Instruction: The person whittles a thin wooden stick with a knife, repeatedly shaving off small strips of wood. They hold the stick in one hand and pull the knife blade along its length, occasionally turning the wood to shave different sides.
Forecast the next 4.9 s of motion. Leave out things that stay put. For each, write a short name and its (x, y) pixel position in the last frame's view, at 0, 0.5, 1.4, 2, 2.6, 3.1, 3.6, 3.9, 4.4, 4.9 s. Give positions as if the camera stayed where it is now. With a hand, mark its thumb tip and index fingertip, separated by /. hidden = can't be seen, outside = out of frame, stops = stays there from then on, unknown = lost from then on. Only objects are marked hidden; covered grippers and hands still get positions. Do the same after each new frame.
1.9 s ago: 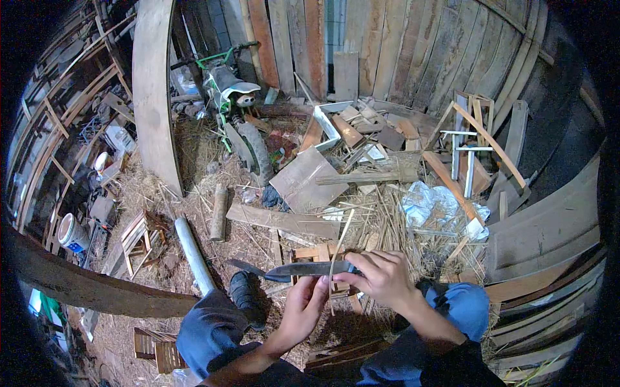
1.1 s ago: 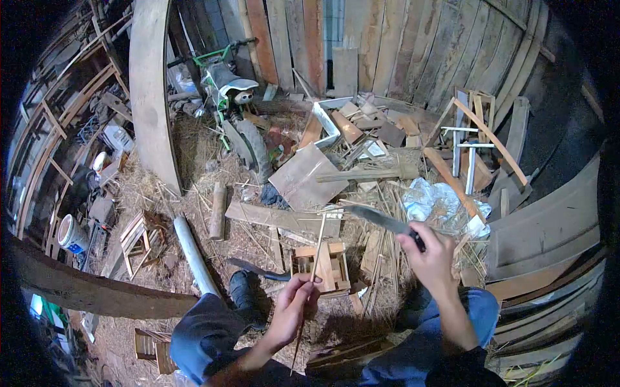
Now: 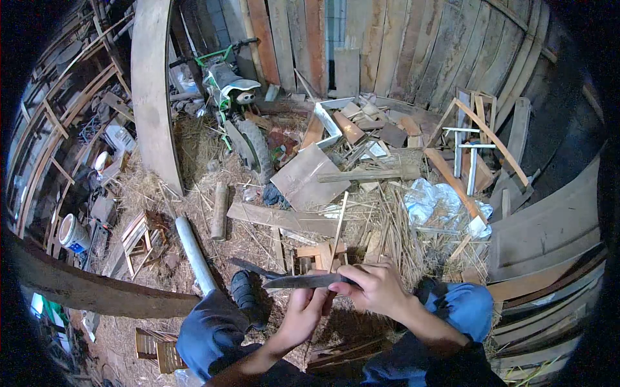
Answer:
black-handled knife: (322, 281) (317, 281) (336, 266) (313, 294) (344, 257) (308, 284) (321, 272) (359, 249) (313, 276) (314, 281)
thin wooden stick: (331, 259) (337, 259) (316, 253) (340, 267) (300, 262) (333, 262) (329, 254) (298, 254) (333, 260) (337, 260)
left hand: (326, 280)/(332, 279) (332, 280)/(333, 275) (307, 269)/(321, 275) (322, 293)/(329, 289) (295, 275)/(304, 284) (322, 284)/(326, 281) (318, 279)/(322, 286) (293, 268)/(305, 266) (324, 279)/(326, 285) (323, 290)/(321, 293)
right hand: (334, 286)/(344, 272) (332, 287)/(347, 276) (348, 276)/(364, 265) (329, 298)/(346, 283) (352, 268)/(368, 257) (326, 288)/(343, 277) (342, 274)/(357, 263) (369, 258)/(385, 250) (330, 283)/(353, 274) (329, 288)/(346, 274)

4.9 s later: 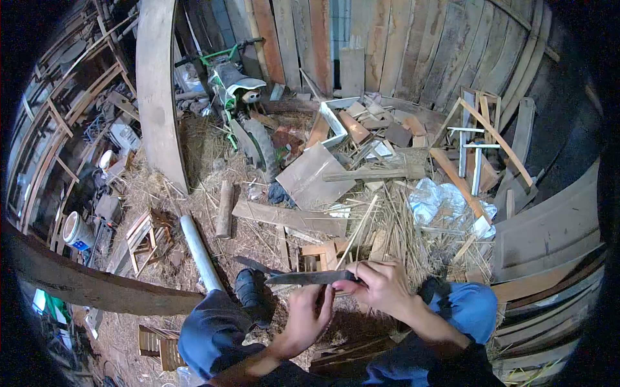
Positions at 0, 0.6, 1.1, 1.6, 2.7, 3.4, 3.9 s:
black-handled knife: (320, 278) (361, 241) (310, 274) (314, 274) (367, 246) (360, 249) (337, 266)
thin wooden stick: (343, 257) (294, 249) (328, 252) (332, 257) (310, 275) (314, 278) (325, 279)
left hand: (329, 287)/(327, 290) (290, 259)/(297, 257) (321, 272)/(323, 256) (320, 281)/(326, 285) (314, 265)/(320, 256) (316, 264)/(324, 255) (333, 277)/(338, 282)
right hand: (335, 285)/(351, 271) (370, 249)/(380, 246) (329, 278)/(342, 267) (329, 282)/(346, 270) (371, 257)/(387, 248) (367, 259)/(380, 247) (353, 272)/(365, 257)

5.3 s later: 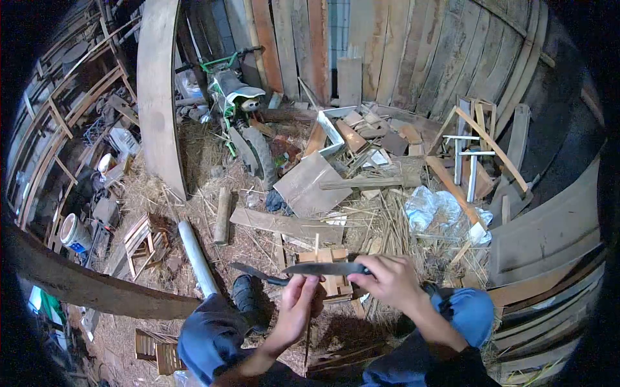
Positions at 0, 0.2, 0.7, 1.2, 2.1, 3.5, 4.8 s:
black-handled knife: (333, 269) (313, 284) (317, 294) (367, 247) (331, 282) (420, 205) (341, 276)
thin wooden stick: (312, 295) (321, 301) (321, 303) (306, 299) (326, 300) (305, 305) (292, 241)
left hand: (311, 274)/(319, 279) (319, 280)/(327, 284) (324, 294)/(330, 297) (308, 283)/(318, 288) (327, 288)/(331, 297) (302, 291)/(310, 304) (305, 253)/(308, 252)
right hand: (351, 276)/(361, 261) (331, 288)/(342, 274) (335, 297)/(345, 279) (379, 257)/(389, 249) (353, 280)/(370, 271) (427, 216)/(434, 221) (333, 286)/(333, 287)

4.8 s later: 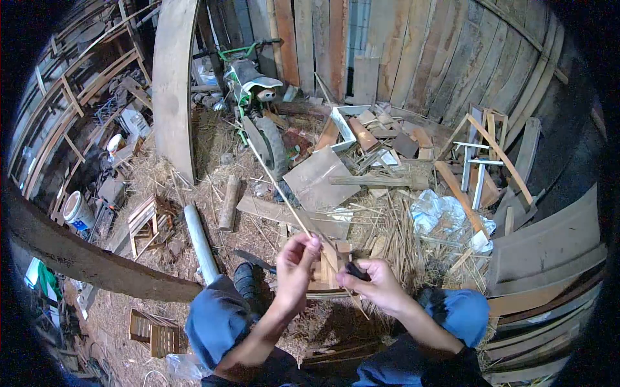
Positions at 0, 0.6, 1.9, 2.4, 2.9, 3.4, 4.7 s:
black-handled knife: (349, 265) (353, 256) (327, 268) (383, 241) (334, 275) (353, 259) (342, 246)
thin wooden stick: (303, 226) (305, 201) (362, 204) (315, 200) (338, 210) (310, 200) (358, 232)
left hand: (316, 239)/(318, 239) (333, 254)/(339, 252) (335, 267)/(337, 268) (300, 266)/(304, 263) (324, 262)/(327, 263) (301, 260)/(307, 268) (326, 270)/(339, 276)
right hand: (341, 274)/(340, 275) (345, 265)/(342, 264) (344, 274)/(361, 260) (389, 250)/(400, 248) (351, 280)/(364, 269) (364, 267)/(378, 256) (364, 259)/(375, 241)

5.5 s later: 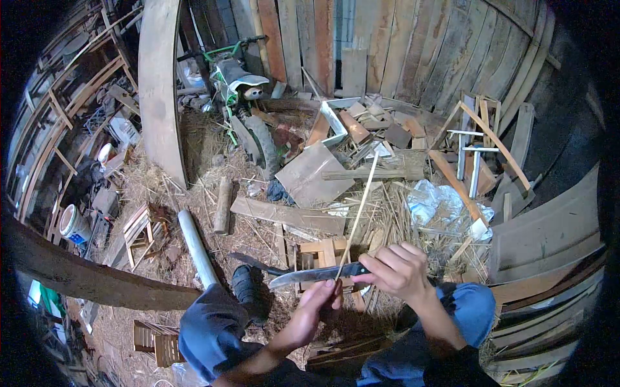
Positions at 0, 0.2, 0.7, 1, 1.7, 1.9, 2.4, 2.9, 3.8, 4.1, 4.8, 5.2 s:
black-handled knife: (327, 273) (366, 225) (368, 229) (340, 247) (352, 250) (436, 171) (336, 239) (329, 244) (367, 205) (353, 207) (362, 181) (377, 189)
thin wooden stick: (352, 237) (347, 242) (332, 267) (319, 274) (341, 281) (316, 281) (314, 261) (316, 270) (346, 211) (330, 193) (352, 185) (373, 182)
left hand: (331, 278)/(338, 291) (323, 281)/(330, 294) (321, 280)/(328, 291) (317, 270)/(327, 279) (339, 279)/(342, 290) (316, 275)/(319, 285) (312, 257)/(321, 259) (304, 255)/(309, 251) (348, 227)/(348, 221) (335, 206)/(338, 205) (352, 238)/(356, 229) (360, 246)/(363, 241)
right hand: (357, 275)/(368, 257) (391, 240)/(402, 229) (388, 244)/(400, 231) (361, 260)/(374, 244) (381, 257)/(394, 238) (448, 203)/(453, 202) (347, 266)/(359, 235) (336, 286)/(339, 278) (354, 236)/(355, 233) (346, 239)/(348, 236) (353, 208)/(350, 210) (366, 214)/(365, 216)

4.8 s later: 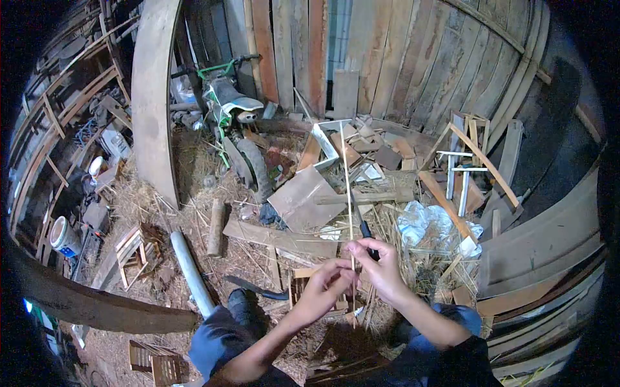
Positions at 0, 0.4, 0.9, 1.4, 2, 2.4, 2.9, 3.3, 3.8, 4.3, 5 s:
black-handled knife: (360, 221) (375, 228) (383, 219) (381, 225) (326, 277) (319, 296) (369, 244) (326, 277) (350, 262) (336, 280) (403, 230)
thin wooden stick: (351, 224) (371, 221) (385, 221) (354, 203) (340, 196) (361, 193) (359, 218) (359, 226) (374, 212) (352, 228) (350, 231)
left hand: (351, 273)/(354, 265) (358, 281)/(361, 275) (356, 286)/(359, 286) (335, 275)/(338, 277) (332, 277)/(337, 276) (334, 294)/(338, 289) (326, 299)/(333, 300) (326, 295)/(333, 290) (344, 294)/(350, 287) (343, 291)/(355, 292) (322, 297)/(326, 302)
right hand: (352, 246)/(349, 247) (364, 252)/(362, 253) (373, 248)/(372, 250) (378, 246)/(376, 243) (347, 287)/(352, 269) (351, 292)/(348, 276) (391, 253)/(392, 241) (355, 279)/(359, 264) (375, 269)/(383, 252) (367, 282)/(371, 266) (419, 241)/(426, 228)

